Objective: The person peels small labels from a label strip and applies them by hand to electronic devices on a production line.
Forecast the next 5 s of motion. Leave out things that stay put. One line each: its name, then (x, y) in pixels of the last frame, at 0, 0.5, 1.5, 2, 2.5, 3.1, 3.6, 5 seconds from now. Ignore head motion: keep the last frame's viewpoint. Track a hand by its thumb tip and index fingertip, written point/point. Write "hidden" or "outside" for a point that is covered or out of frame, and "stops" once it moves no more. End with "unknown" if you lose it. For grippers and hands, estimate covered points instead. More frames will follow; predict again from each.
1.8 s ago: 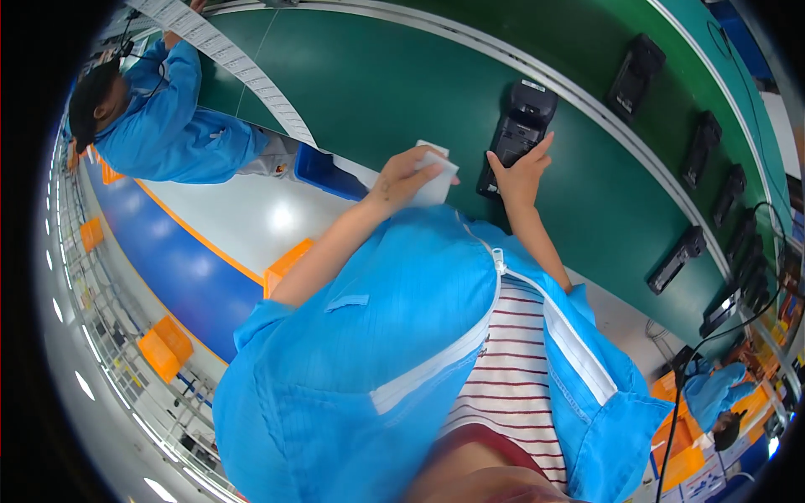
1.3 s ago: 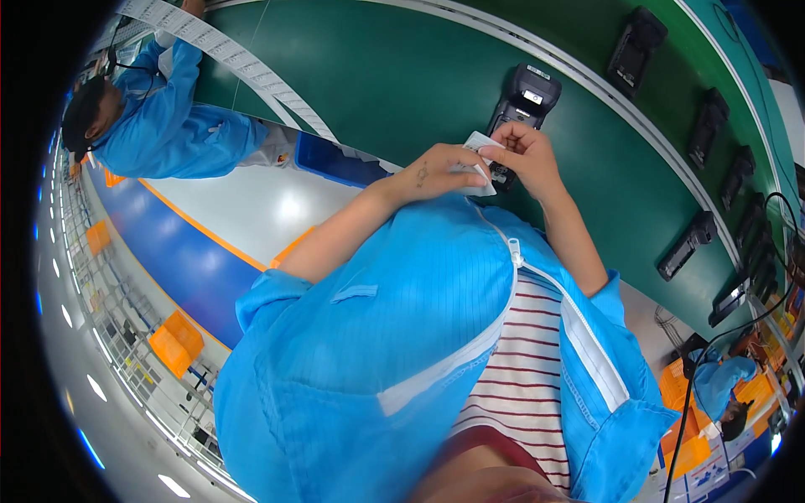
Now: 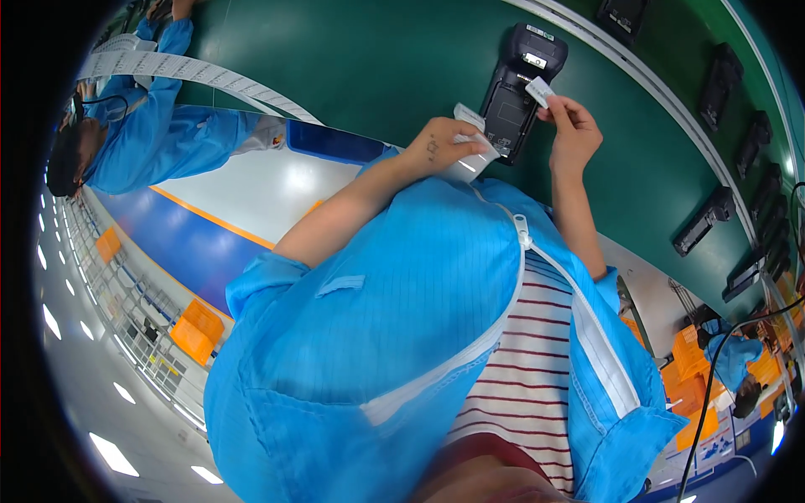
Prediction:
white label strip: (472, 145) (450, 135) (464, 132) (463, 131) (464, 143) (454, 133) (451, 132) (204, 292)
black handheld terminal: (521, 93) (521, 93) (521, 93) (521, 93) (521, 93) (521, 93) (521, 93) outside
small white label: (540, 91) (511, 115) (507, 112) (508, 114) (508, 114) (508, 114) (508, 114) outside
left hand: (483, 151)/(482, 143) (462, 133)/(461, 132) (473, 123)/(470, 126) (477, 121)/(477, 126) (481, 138)/(478, 144) (467, 124)/(464, 127) (462, 120)/(458, 122) (177, 314)/(174, 302)
right hand: (555, 100)/(553, 96) (521, 115)/(524, 116) (504, 117)/(513, 119) (490, 127)/(492, 122) (536, 114)/(536, 112) (517, 116)/(521, 118) unknown

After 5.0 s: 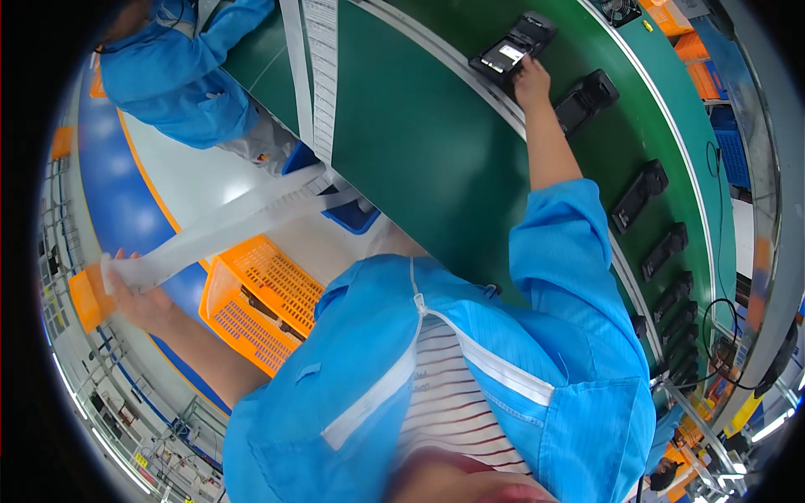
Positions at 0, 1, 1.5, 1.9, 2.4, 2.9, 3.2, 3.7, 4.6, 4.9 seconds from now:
white label strip: (145, 268) (126, 283) (367, 277) (147, 328) (132, 372) (339, 297) (453, 305) (472, 299) (460, 295) (445, 249)
black handheld terminal: (582, 103) (577, 145) (517, 233) (511, 241) stops
small white label: (511, 53) (512, 30) hidden hidden hidden hidden hidden hidden hidden hidden
small white label: hidden hidden hidden hidden hidden hidden hidden hidden (486, 271) (522, 239)
left hand: (110, 275)/(110, 259) (96, 281)/(102, 254) (348, 286)/(358, 277) (133, 331)/(134, 311) (119, 385)/(118, 360) (343, 337)/(352, 330) (444, 337)/(448, 331) (467, 316)/(470, 311) (460, 313)/(457, 310) (459, 250)/(459, 251)
right hand: (527, 56)/(525, 56) (556, 156)/(597, 158) (484, 257)/(534, 248) (451, 198)/(468, 168) (324, 53)/(344, 45) (419, 234)/(420, 215) (458, 300)/(465, 286) (480, 287)/(483, 284) (499, 281)/(500, 278) (529, 250)/(533, 247)

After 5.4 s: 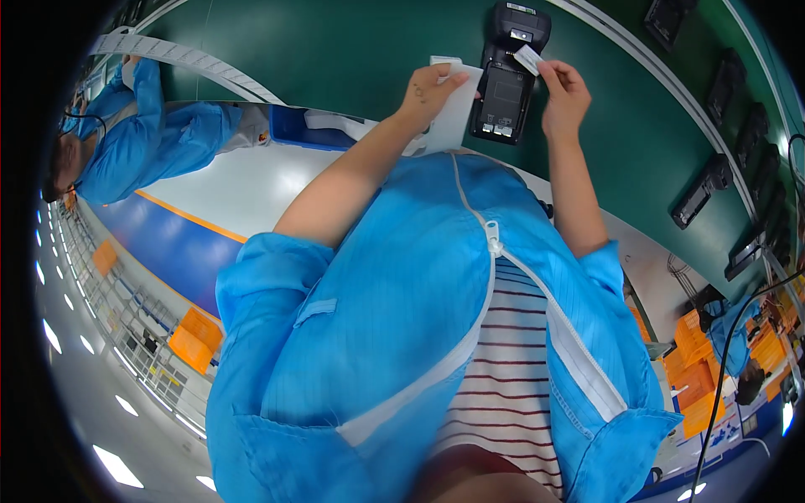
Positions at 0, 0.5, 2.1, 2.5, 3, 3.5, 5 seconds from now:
white label strip: (453, 101) (422, 128) (466, 135) (460, 129) (453, 128) (452, 130) (391, 155)
black handheld terminal: (509, 73) (509, 73) (509, 73) (509, 73) (509, 73) (509, 73) outside
small white label: (528, 59) (508, 93) (505, 93) (505, 93) (505, 93) (505, 93) outside
left hand: (466, 77)/(470, 79) (430, 120)/(438, 119) (479, 125)/(479, 136) (471, 127)/(473, 131) (465, 123)/(466, 122) (463, 122)/(464, 122) (375, 154)/(376, 150)
right hand: (544, 67)/(547, 63) (517, 90)/(521, 92) (496, 116)/(496, 114) (516, 88)/(519, 90) (510, 93)/(514, 95) (510, 92)/(514, 94) outside

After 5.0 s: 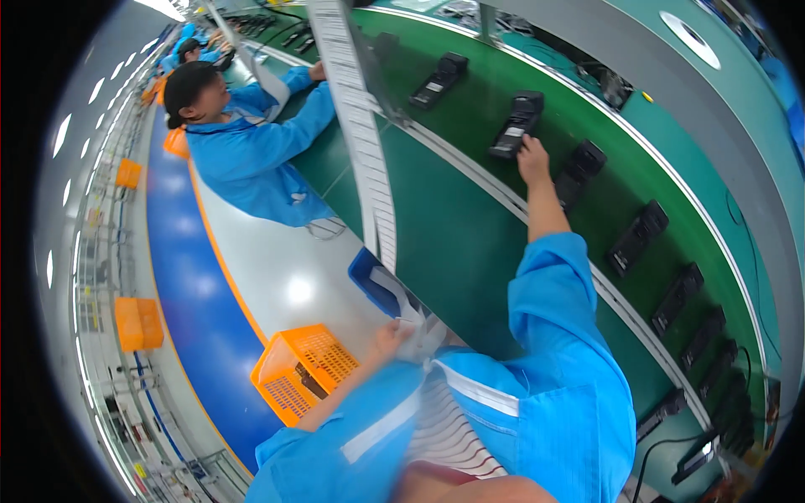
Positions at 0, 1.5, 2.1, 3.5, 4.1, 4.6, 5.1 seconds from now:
white label strip: (419, 337) (485, 334) (499, 350) (488, 348) (487, 344) (493, 345) (493, 348)
black handheld terminal: (517, 124) (502, 153) hidden hidden hidden hidden hidden
black handheld terminal: (579, 174) (540, 312) (549, 329) stops
small white label: hidden hidden (508, 340) (535, 329) stops
left hand: (409, 330)/(409, 328) (488, 347)/(488, 345) (496, 365)/(500, 361) (495, 353)/(493, 351) (495, 346)/(495, 345) (502, 340)/(498, 347) (504, 350)/(503, 349)
right hand: (515, 146)/(519, 140) (525, 325)/(553, 310) (504, 343)/(505, 344) (541, 325)/(543, 328) (539, 323)/(543, 328) (513, 343)/(513, 341) (542, 327)/(543, 328)

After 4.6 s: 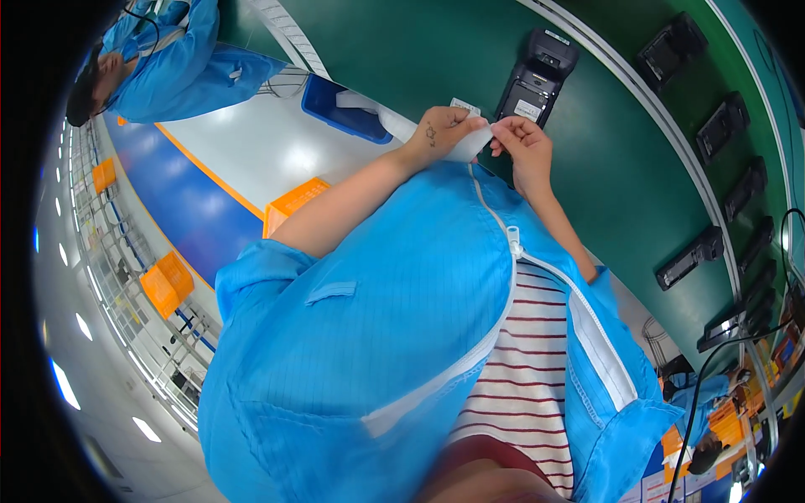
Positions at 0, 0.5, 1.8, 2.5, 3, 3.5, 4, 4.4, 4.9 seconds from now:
white label strip: (469, 132) (472, 137) (467, 134) (405, 131) (405, 136) (407, 144) (484, 143) (496, 158) (496, 159)
black handheld terminal: (533, 91) (533, 91) (530, 92) outside outside outside hidden hidden hidden
black handheld terminal: (721, 126) (721, 126) (721, 126) (721, 126) outside outside (544, 106) (546, 113) (546, 113)
small white label: (527, 111) (527, 111) (528, 110) outside outside outside hidden hidden hidden
left hand: (481, 125)/(479, 136) (486, 138)/(486, 138) (481, 132)/(481, 134) (414, 124)/(418, 123) (412, 131)/(414, 131) (414, 137)/(414, 135) (489, 158)/(487, 160) (493, 182)/(494, 178) (498, 177)/(499, 170)
right hand: (496, 126)/(496, 125) (538, 110)/(541, 113) (544, 117)/(559, 113) outside outside outside (524, 128)/(571, 114) (498, 149)/(506, 139) (501, 145)/(504, 146)

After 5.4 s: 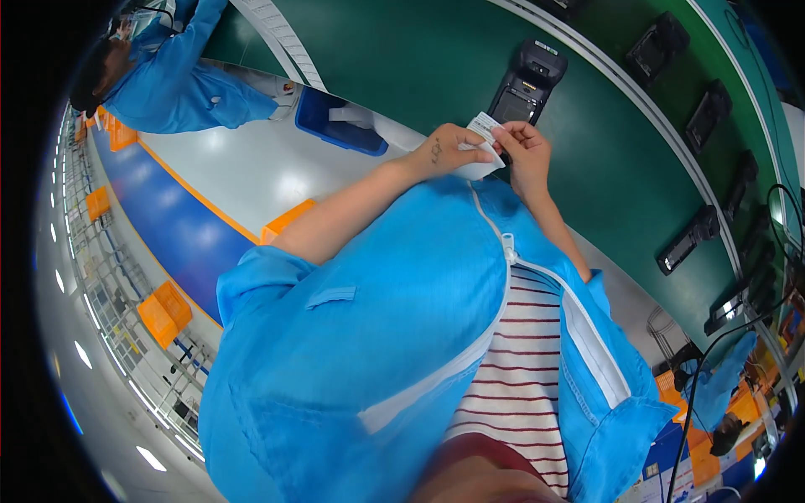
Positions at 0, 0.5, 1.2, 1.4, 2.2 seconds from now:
white label strip: (482, 146) (463, 144) stops
small white label: (487, 123) (516, 117) stops
left hand: (489, 164)/(491, 157) (476, 151)/(468, 153) (471, 145)/(462, 151) (470, 145)/(469, 148) (477, 131)/(478, 138)
right hand: (495, 133)/(495, 127) (525, 116)/(527, 120) (520, 120)/(525, 124) (520, 120)/(524, 124) (490, 132)/(490, 130)

